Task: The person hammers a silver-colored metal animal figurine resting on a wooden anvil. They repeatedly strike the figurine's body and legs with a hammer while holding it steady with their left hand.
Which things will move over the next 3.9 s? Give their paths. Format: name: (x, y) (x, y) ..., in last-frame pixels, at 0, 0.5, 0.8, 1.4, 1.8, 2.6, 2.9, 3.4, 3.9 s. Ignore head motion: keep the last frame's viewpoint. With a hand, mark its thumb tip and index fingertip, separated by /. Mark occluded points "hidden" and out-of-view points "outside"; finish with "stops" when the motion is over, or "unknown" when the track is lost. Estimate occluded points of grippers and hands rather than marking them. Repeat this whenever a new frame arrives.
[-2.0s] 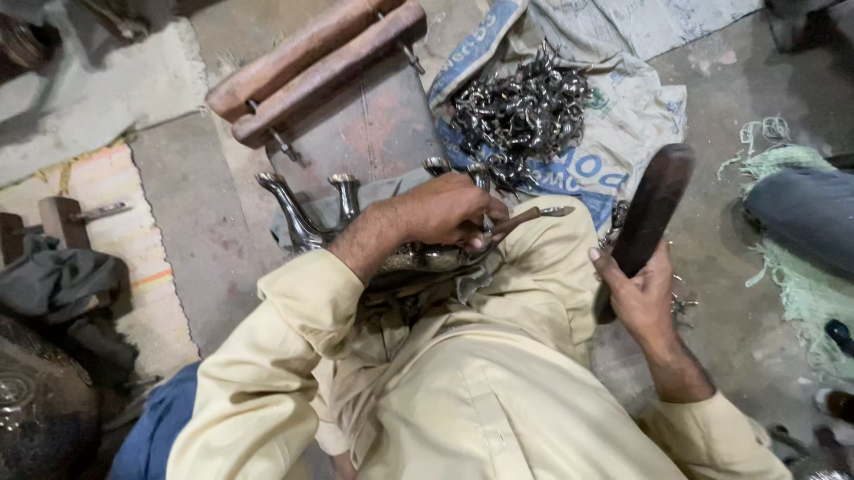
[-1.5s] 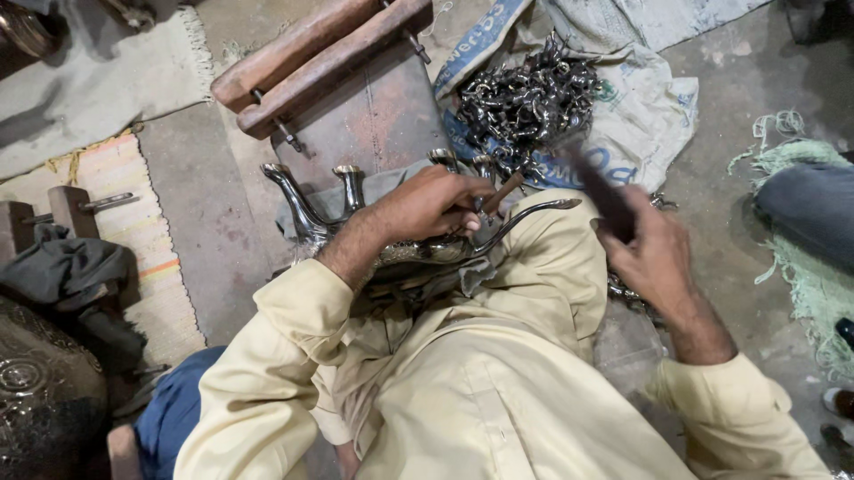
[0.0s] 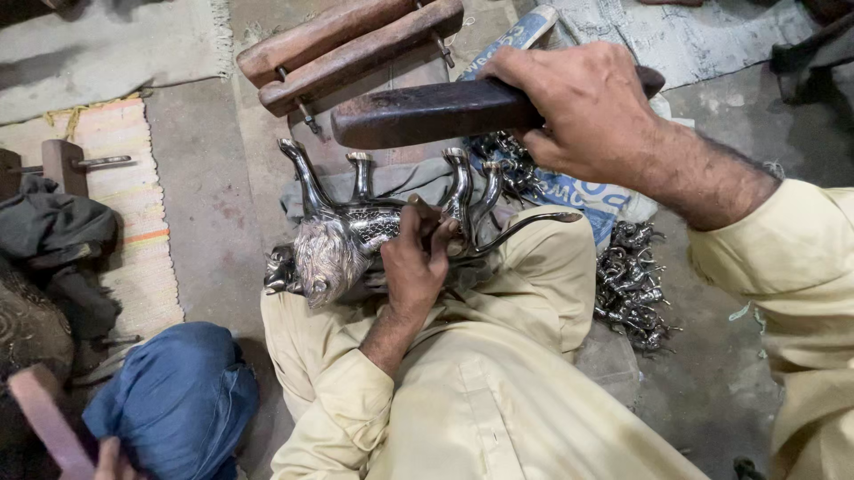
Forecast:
dark wooden mallet bar: (498, 107) (535, 125) (534, 121) (575, 177) (588, 154) (548, 121) (556, 116) (530, 114) (593, 141)
small brown metal chisel: (428, 216) (422, 224) (422, 225) (474, 196) (473, 192) (437, 209) (418, 208) (426, 210) (425, 188)
left hand: (443, 222)/(431, 214) (442, 223)/(423, 216) (443, 226)/(425, 215) (473, 219)/(471, 191) (472, 219)/(466, 191) (454, 221)/(438, 208) (439, 216)/(426, 205) (441, 220)/(428, 207) (448, 207)/(440, 185)
right hand: (524, 114)/(497, 78) (531, 134)/(500, 108) (509, 128)/(479, 112) (562, 207)/(560, 170) (604, 187)/(591, 148) (540, 143)/(506, 107) (556, 142)/(520, 109) (516, 128)/(485, 105) (594, 165)/(566, 122)

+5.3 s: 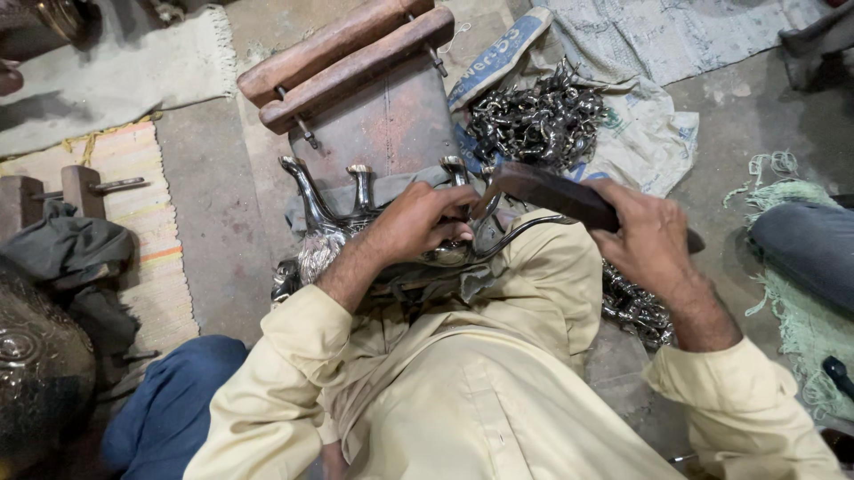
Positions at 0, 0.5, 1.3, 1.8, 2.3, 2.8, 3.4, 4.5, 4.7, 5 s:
dark wooden mallet bar: (596, 208) (559, 148) (516, 124) (470, 133) (534, 118) (566, 164) (578, 148) (504, 129) (501, 120) (532, 104)
small brown metal chisel: (482, 207) (439, 212) (403, 220) (399, 220) (420, 198) (444, 201) (452, 200) (399, 211) (408, 213) (421, 196)
left hand: (470, 234)/(478, 200) (456, 230)/(437, 208) (428, 227)/(409, 216) (424, 225)/(399, 215) (440, 222)/(423, 210) (454, 226)/(452, 196) (455, 230)/(445, 198) (425, 223)/(405, 217) (428, 221)/(411, 223) (438, 221)/(426, 202)
right hand: (591, 220)/(596, 183) (562, 164)/(537, 122) (524, 151)/(483, 111) (485, 151)/(447, 115) (529, 134)/(493, 107) (581, 190)/(564, 153) (577, 170)/(563, 129) (514, 151)/(481, 110) (489, 134)/(457, 110) (526, 123)/(490, 92)

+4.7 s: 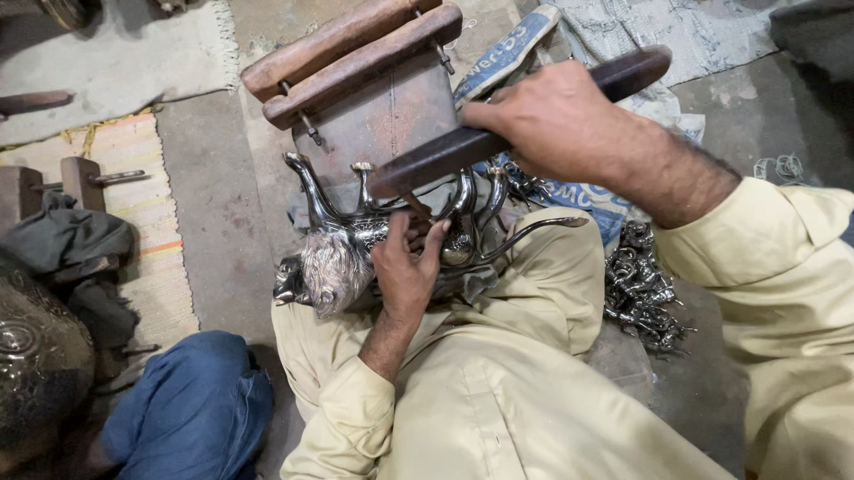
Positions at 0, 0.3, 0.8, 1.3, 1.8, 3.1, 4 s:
dark wooden mallet bar: (520, 123) (550, 108) (590, 157) (574, 117) (538, 120) (595, 117) (579, 159)
small brown metal chisel: (422, 212) (436, 196) (477, 199) (457, 197) (416, 198) (471, 198) (423, 190)
left hand: (441, 221)/(424, 222) (451, 221)/(440, 202) (474, 230)/(473, 201) (461, 222)/(455, 190) (436, 217)/(425, 206) (469, 229)/(468, 203) (439, 212)/(434, 198)
right hand: (508, 136)/(478, 112) (544, 127)/(510, 95) (593, 180)/(591, 148) (577, 150)/(574, 110) (540, 141)/(518, 104) (581, 162)/(589, 115) (578, 175)/(556, 147)

